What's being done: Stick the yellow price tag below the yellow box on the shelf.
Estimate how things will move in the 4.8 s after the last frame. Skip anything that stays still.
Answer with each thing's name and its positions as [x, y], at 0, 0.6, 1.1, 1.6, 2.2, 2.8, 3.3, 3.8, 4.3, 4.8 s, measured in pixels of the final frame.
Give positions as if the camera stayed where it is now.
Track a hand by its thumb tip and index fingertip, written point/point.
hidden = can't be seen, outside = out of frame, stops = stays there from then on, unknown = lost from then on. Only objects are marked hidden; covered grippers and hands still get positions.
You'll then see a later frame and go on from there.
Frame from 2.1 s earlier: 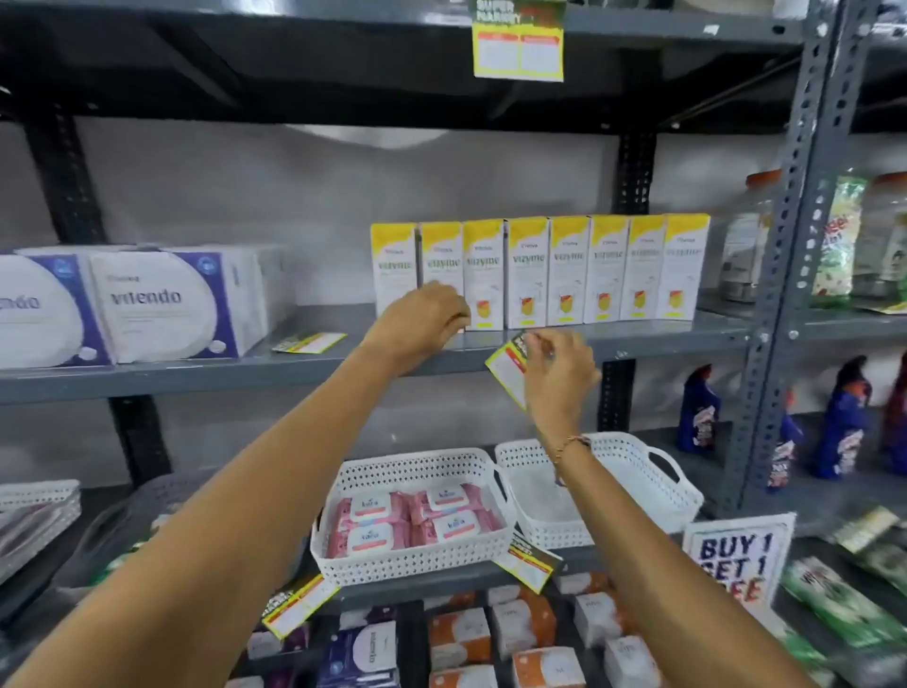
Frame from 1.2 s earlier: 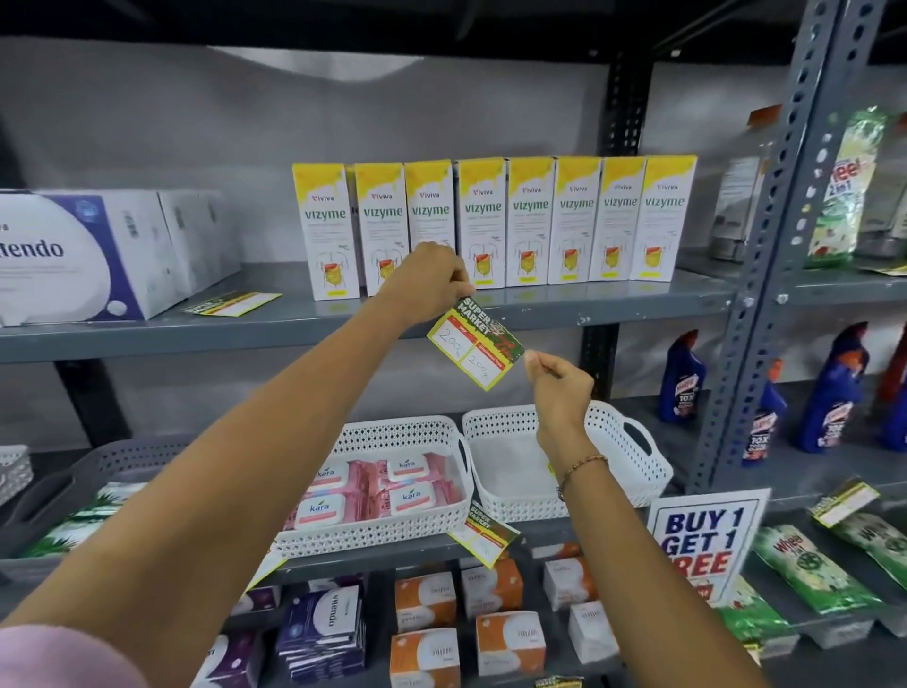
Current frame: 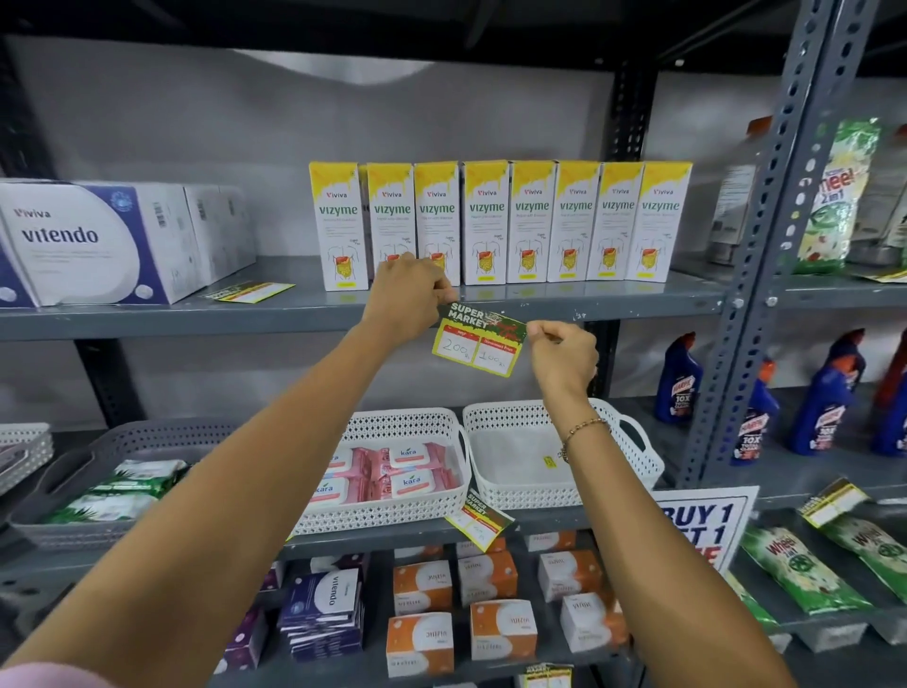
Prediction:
left hand: [442, 290]/[443, 296] [408, 303]/[419, 307] [415, 299]/[415, 305] [420, 294]/[414, 297] [423, 293]/[414, 294] [426, 302]/[415, 305] [429, 302]/[414, 294] [468, 307]/[443, 293] [452, 312]/[444, 296] [452, 317]/[444, 297]
right hand: [530, 326]/[524, 328] [513, 301]/[506, 305] [510, 298]/[505, 307] [514, 302]/[506, 310] [515, 304]/[508, 315] [519, 313]/[510, 319] [506, 300]/[517, 307] [467, 303]/[498, 297] [482, 305]/[495, 298] [484, 306]/[497, 298]

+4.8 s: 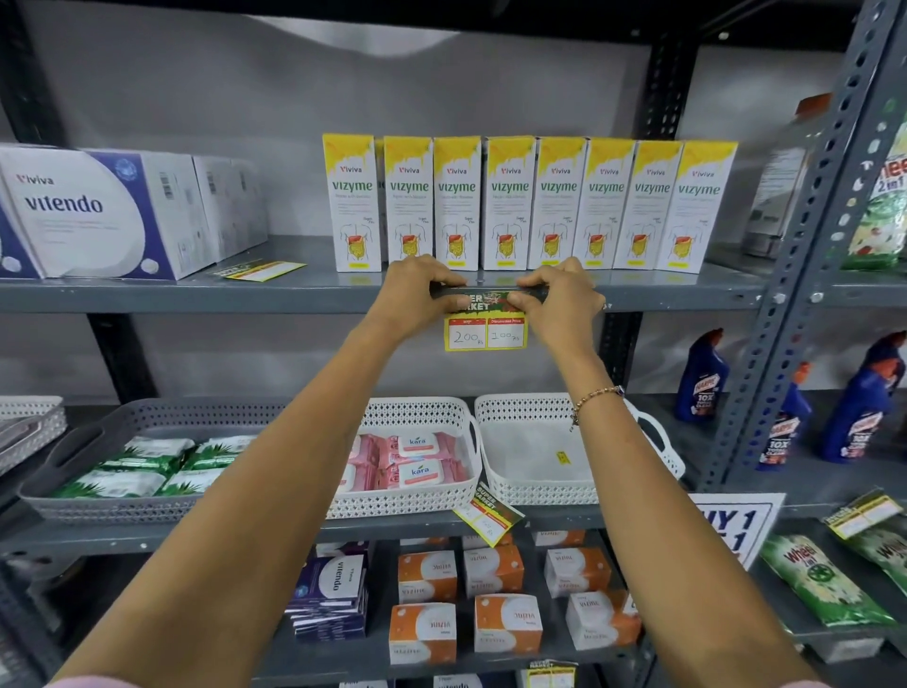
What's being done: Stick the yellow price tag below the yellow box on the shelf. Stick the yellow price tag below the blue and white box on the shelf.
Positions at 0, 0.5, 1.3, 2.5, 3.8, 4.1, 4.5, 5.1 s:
yellow price tag: [259, 270] [259, 270] [259, 270] [249, 262] [117, 333] [81, 344] [56, 340] [43, 329]
left hand: [469, 303]/[461, 282] [456, 297]/[457, 279] [241, 241]/[252, 248] [195, 257]/[182, 258] [76, 286]/[79, 289] [43, 304]/[44, 301] [12, 301]/[13, 298] [2, 286]/[3, 282]
right hand: [504, 293]/[518, 284] [515, 294]/[517, 282] [349, 264]/[347, 264] [281, 260]/[274, 268] [180, 295]/[168, 300] [144, 306]/[135, 312] [130, 302]/[137, 315] [116, 294]/[107, 307]

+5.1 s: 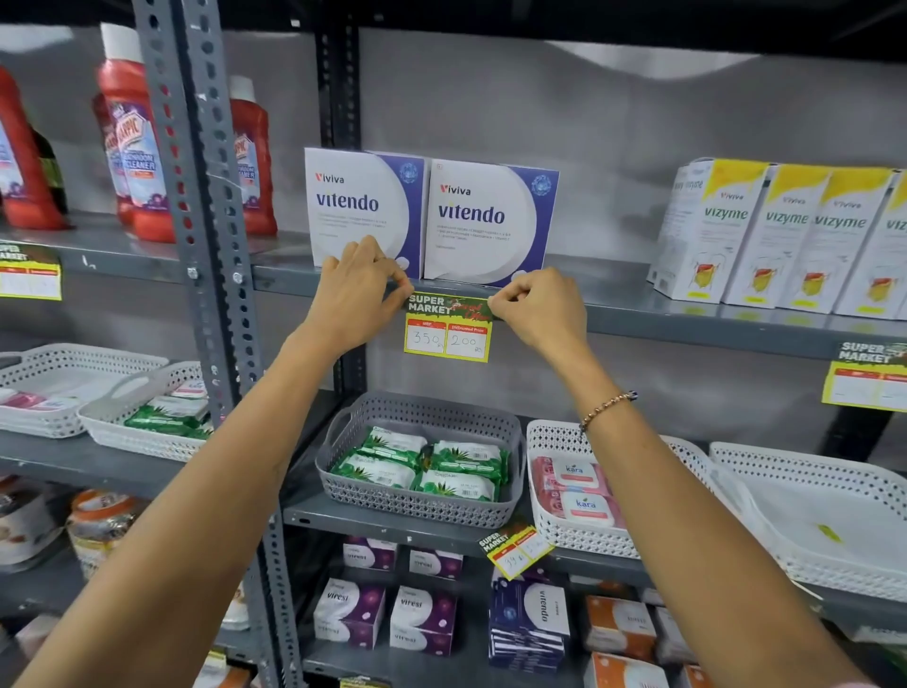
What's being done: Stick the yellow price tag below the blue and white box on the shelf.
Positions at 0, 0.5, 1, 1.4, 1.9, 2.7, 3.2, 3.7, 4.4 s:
left hand: [407, 283]/[399, 279] [407, 284]/[401, 283] [408, 282]/[402, 281] [408, 284]/[400, 283] [407, 285]/[398, 282] [444, 293]/[431, 283] [422, 293]/[421, 278] [428, 293]/[424, 276] [427, 299]/[421, 295]
right hand: [505, 301]/[501, 313] [505, 304]/[502, 321] [496, 301]/[495, 311] [495, 297]/[492, 313] [492, 292]/[491, 306] [449, 286]/[474, 283] [472, 290]/[479, 293] [470, 298]/[479, 290] [500, 342]/[492, 335]

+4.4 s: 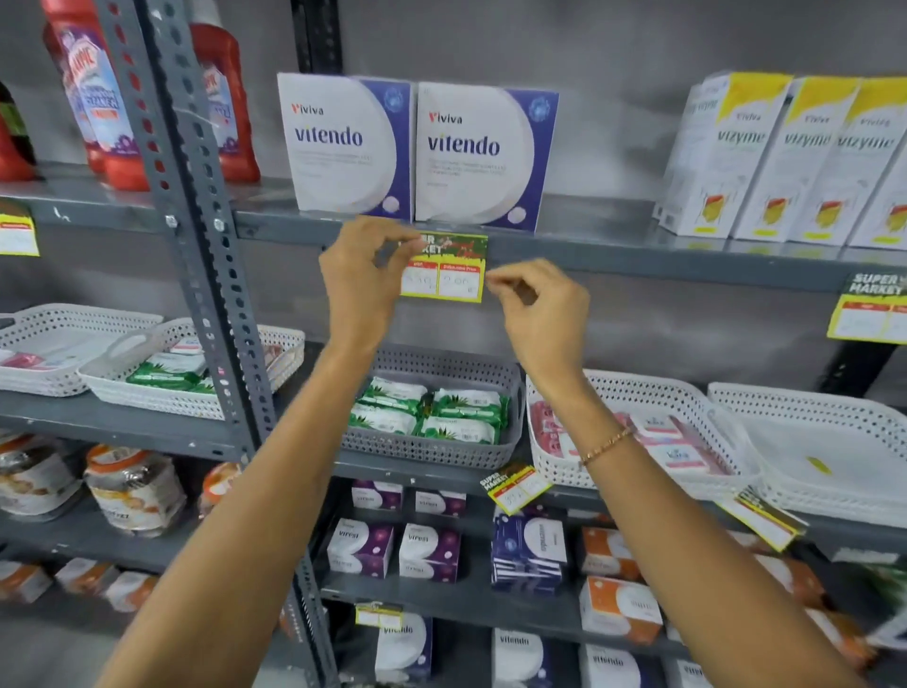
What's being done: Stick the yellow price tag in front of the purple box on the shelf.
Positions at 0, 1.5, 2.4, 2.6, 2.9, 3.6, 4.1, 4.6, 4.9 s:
yellow price tag: [514, 484] [515, 491] [432, 517] [419, 507] [411, 501] [414, 498] stops
left hand: [419, 242]/[413, 238] [475, 480]/[472, 498] [388, 486]/[398, 482] [369, 482]/[382, 474] [369, 478]/[377, 467] [377, 472]/[377, 467] stops
right hand: [497, 286]/[489, 279] [542, 474]/[538, 479] [470, 503]/[468, 506] [453, 490]/[453, 495] [446, 487]/[447, 498] [450, 482]/[456, 499] stops

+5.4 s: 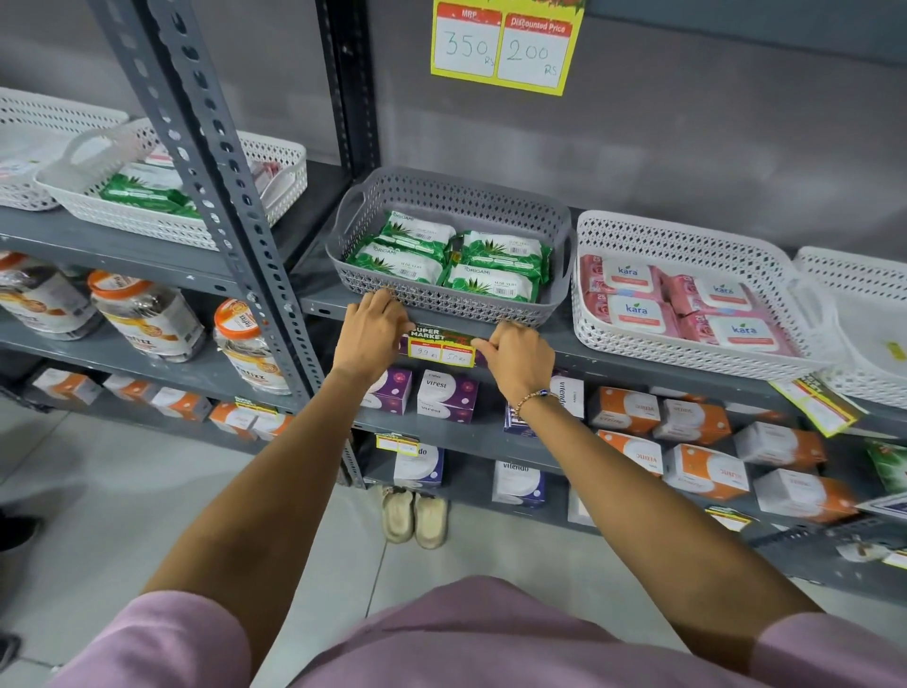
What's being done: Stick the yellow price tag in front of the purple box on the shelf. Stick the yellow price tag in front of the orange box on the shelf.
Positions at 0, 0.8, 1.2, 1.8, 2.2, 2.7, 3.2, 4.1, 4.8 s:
yellow price tag: [818, 403] [818, 403] [818, 403] [818, 403] [818, 403] [818, 403] [818, 399] [795, 393] [801, 427]
left hand: [408, 321]/[397, 321] [418, 326]/[412, 317] [396, 330]/[409, 318] [441, 332]/[412, 318] [407, 324]/[411, 321] [556, 347]/[541, 354] [806, 393]/[812, 389] [788, 384]/[774, 379] [799, 386]/[777, 385]
right hand: [474, 338]/[499, 348] [443, 333]/[492, 362] [465, 331]/[499, 367] [449, 336]/[499, 358] [475, 334]/[511, 362] [587, 350]/[594, 353] [887, 394]/[881, 396] [879, 413]/[861, 428] [902, 442]/outside

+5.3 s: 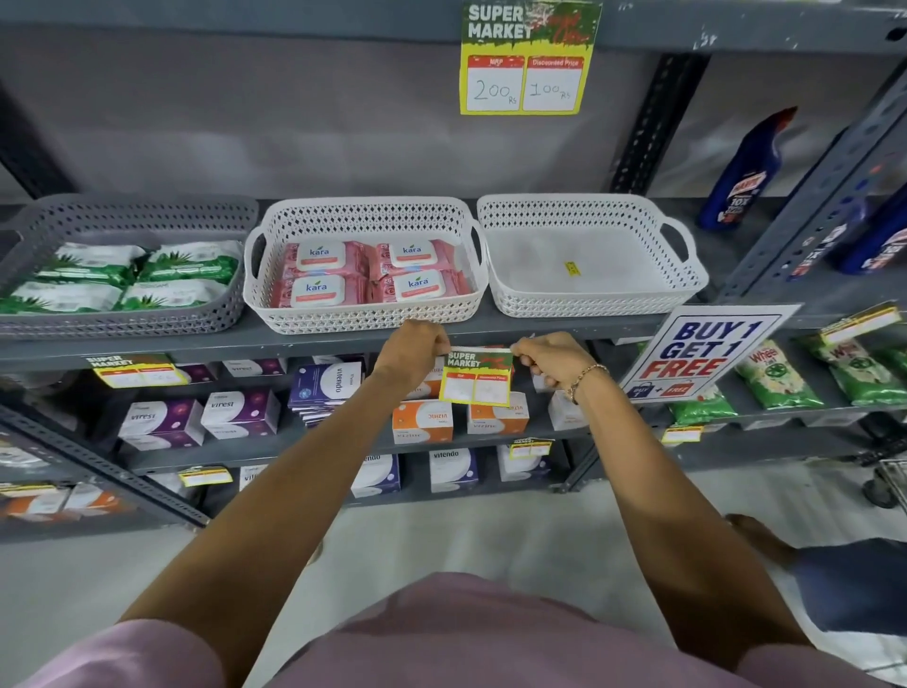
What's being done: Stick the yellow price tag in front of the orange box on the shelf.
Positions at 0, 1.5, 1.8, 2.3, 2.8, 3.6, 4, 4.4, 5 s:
yellow price tag: [476, 376] [373, 368] [371, 363] stops
left hand: [432, 348]/[443, 348] [332, 346]/[326, 354] [327, 344]/[320, 353] [329, 343]/[330, 350] [328, 343]/[327, 354] [327, 346]/[326, 356] [339, 350]/[321, 367] [363, 343]/[334, 351] [338, 345]/[303, 362]
right hand: [512, 346]/[517, 360] [403, 344]/[412, 349] [407, 341]/[413, 346] [409, 341]/[413, 347] [406, 343]/[413, 346] [406, 338]/[415, 342] [390, 351]/[415, 376] [377, 341]/[406, 360] [410, 338]/[427, 349]

